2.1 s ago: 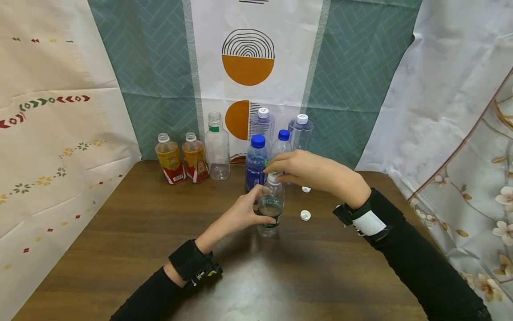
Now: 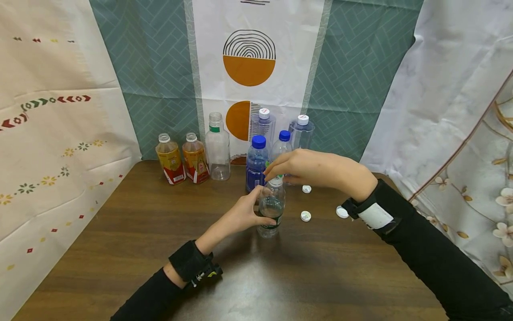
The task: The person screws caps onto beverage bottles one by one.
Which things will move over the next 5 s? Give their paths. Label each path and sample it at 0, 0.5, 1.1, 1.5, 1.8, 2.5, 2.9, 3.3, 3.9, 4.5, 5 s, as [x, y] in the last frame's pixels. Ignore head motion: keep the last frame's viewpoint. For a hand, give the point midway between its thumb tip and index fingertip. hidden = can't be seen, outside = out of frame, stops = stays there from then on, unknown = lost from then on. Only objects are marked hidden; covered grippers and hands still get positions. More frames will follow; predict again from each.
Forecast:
clear water bottle with green label: [271, 208] [271, 208] [271, 208] [271, 208] [271, 208] [271, 208] [270, 208] [271, 208] [271, 208] [272, 207] [247, 180]
white cap with green logo: [276, 179] [275, 180] [274, 178] [275, 179] [275, 180] [273, 179] [275, 177] [275, 176] [275, 176] [276, 176] [245, 149]
left hand: [270, 208] [271, 209] [272, 207] [271, 207] [271, 208] [271, 208] [270, 207] [270, 208] [270, 207] [271, 206] [247, 180]
right hand: [273, 181] [273, 182] [270, 180] [269, 181] [272, 182] [271, 183] [275, 179] [291, 196] [307, 210] stops

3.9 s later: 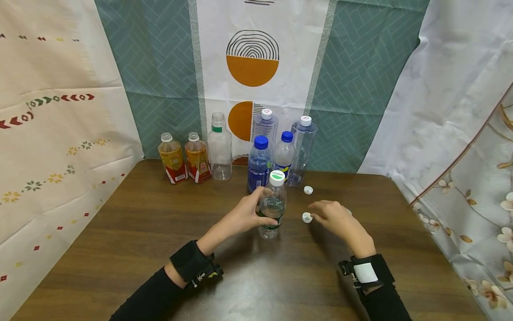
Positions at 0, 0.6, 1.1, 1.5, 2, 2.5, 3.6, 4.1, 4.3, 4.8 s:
clear water bottle with green label: [273, 209] [273, 208] [250, 181] [240, 171] [242, 168] stops
white cap with green logo: [277, 177] [278, 177] [248, 149] [238, 140] stops
left hand: [272, 208] [273, 207] [249, 180] [239, 169] [240, 168] [207, 183] [164, 155] [168, 155] [167, 155] [165, 158]
right hand: [309, 212] [306, 216] [307, 215] [307, 216] [307, 216] [311, 215] [324, 211] [320, 213] stops

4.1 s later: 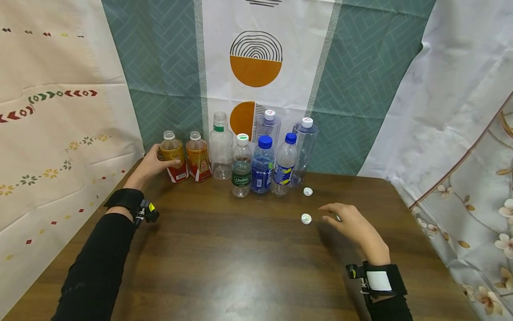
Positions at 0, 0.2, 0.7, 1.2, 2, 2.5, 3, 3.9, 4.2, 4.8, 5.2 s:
tea bottle with yellow and red label: [174, 159] [172, 160] [171, 162] [182, 171] [237, 204] [270, 215] [268, 219] stops
left hand: [169, 153] [168, 153] [166, 156] [177, 165] [236, 199] [269, 209] [266, 214] stops
right hand: [320, 214] [319, 215] [318, 215] [318, 215] [317, 216] [317, 217] [314, 217] [309, 217] [302, 215] [301, 220] [302, 225]

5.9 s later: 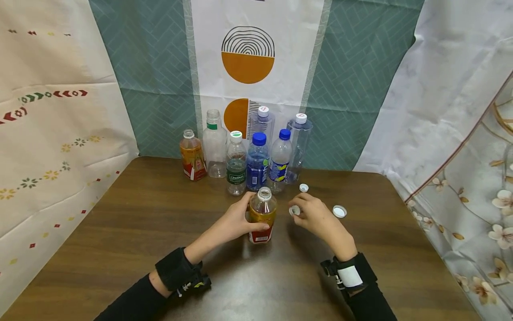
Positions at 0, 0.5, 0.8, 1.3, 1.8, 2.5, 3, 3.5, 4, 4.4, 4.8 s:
small white bottle cap: [294, 210] [280, 184] [268, 186] [264, 189] [265, 191] stops
right hand: [289, 212] [275, 187] [264, 189] [262, 195] [263, 191] [259, 196] stops

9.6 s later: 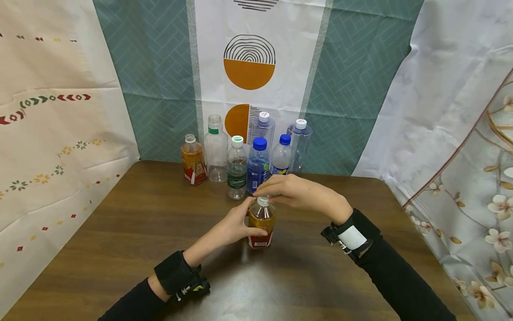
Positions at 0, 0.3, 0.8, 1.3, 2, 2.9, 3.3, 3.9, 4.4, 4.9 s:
tea bottle with yellow and red label: [261, 223] [261, 221] [260, 222] [260, 222] [260, 221] [260, 221] [261, 221] [261, 215] [267, 197] [269, 192]
small white bottle cap: [263, 200] [264, 199] [262, 197] [262, 199] [263, 198] [264, 196] [264, 195] [264, 191] [270, 174] [271, 169]
left hand: [262, 214] [263, 214] [262, 215] [262, 214] [261, 214] [260, 215] [261, 215] [261, 209] [268, 192] [269, 187]
right hand: [259, 200] [260, 200] [262, 199] [261, 201] [261, 201] [297, 209] [299, 215] [299, 219] stops

